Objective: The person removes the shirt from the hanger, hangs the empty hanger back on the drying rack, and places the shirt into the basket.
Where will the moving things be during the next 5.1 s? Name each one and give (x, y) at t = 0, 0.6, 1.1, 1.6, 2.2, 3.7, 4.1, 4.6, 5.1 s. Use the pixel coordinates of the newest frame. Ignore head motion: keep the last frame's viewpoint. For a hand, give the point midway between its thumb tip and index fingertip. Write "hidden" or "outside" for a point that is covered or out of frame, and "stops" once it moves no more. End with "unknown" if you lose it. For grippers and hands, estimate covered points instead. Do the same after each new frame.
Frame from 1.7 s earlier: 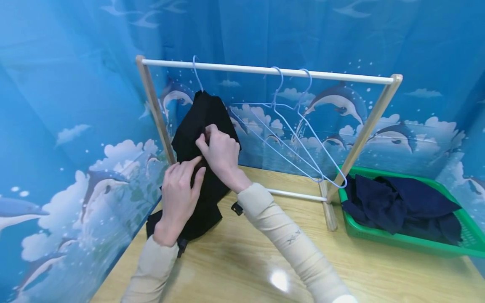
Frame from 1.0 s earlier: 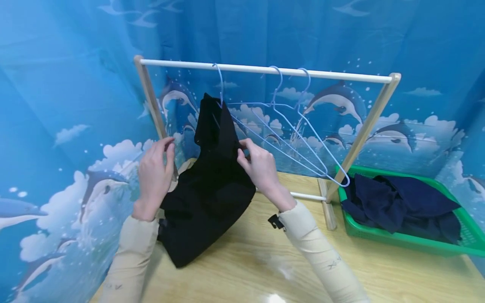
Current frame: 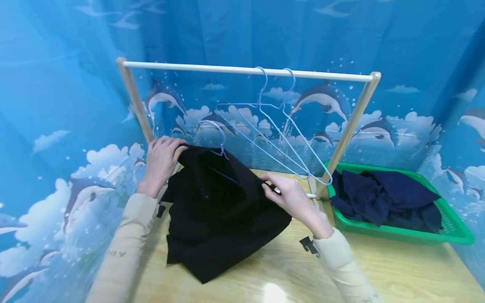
black shirt: (221, 210) (239, 213) (260, 217) (266, 219) (265, 220) (264, 224) (264, 226) stops
light blue wire hanger: (224, 168) (246, 173) (271, 180) (278, 183) (277, 183) (266, 190) (261, 194) (255, 198) (248, 192)
left hand: (185, 144) (195, 157) (214, 167) (215, 174) (209, 174) (223, 177) (230, 179) (239, 181) (229, 176)
right hand: (260, 183) (284, 178) (309, 178) (319, 180) (318, 181) (303, 187) (295, 189) (286, 194) (292, 193)

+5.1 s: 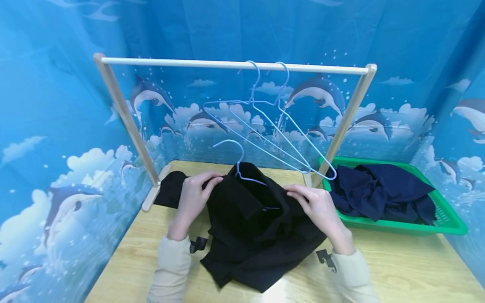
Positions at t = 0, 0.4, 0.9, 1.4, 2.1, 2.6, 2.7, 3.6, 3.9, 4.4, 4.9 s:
black shirt: (256, 229) (259, 226) (255, 222) (253, 222) (255, 226) (255, 226) (256, 225) (254, 220) (248, 220) (247, 224) (248, 228)
light blue wire hanger: (242, 194) (233, 189) (229, 182) (230, 183) (234, 187) (239, 188) (237, 186) (239, 184) (239, 181) (241, 188) (244, 197)
left hand: (222, 178) (212, 177) (207, 171) (209, 171) (212, 178) (214, 179) (213, 177) (202, 172) (200, 171) (209, 175) (219, 177)
right hand: (287, 192) (299, 187) (296, 185) (282, 195) (301, 180) (319, 175) (317, 177) (321, 176) (312, 181) (300, 186) (289, 196)

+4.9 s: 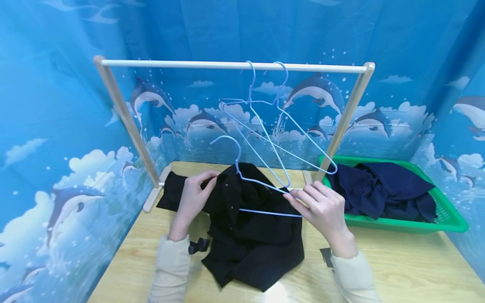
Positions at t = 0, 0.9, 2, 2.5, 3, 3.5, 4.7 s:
black shirt: (249, 227) (245, 225) (245, 228) (244, 229) (244, 231) (244, 231) (242, 235)
light blue wire hanger: (244, 196) (264, 191) (281, 167) (254, 123) (238, 135) (236, 137) (232, 136)
left hand: (219, 177) (209, 171) (203, 187) (209, 188) (216, 191) (219, 191) (246, 203)
right hand: (289, 195) (317, 191) (329, 187) (288, 139) (258, 138) (266, 144) (246, 201)

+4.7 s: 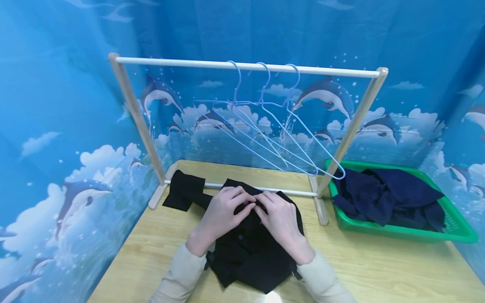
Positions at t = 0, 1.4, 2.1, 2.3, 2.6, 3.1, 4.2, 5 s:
black shirt: (249, 236) (258, 235) (259, 236) (256, 236) (255, 229) (254, 221) stops
left hand: (253, 204) (231, 181) (248, 235) (244, 245) (240, 228) (242, 218) (238, 219) (251, 213)
right hand: (253, 201) (296, 214) (288, 233) (280, 247) (275, 240) (270, 224) (270, 220) (265, 211)

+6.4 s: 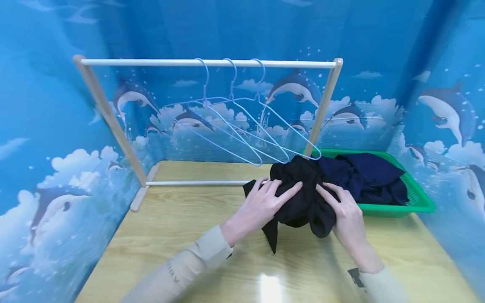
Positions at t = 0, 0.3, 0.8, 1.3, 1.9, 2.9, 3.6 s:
black shirt: (297, 195) (318, 191) (363, 176) (351, 182) (355, 181) (359, 174) (360, 176)
left hand: (289, 191) (310, 186) (356, 168) (344, 179) (338, 186) (321, 179) (335, 205)
right hand: (319, 191) (343, 187) (384, 164) (373, 185) (380, 189) (344, 176) (340, 190)

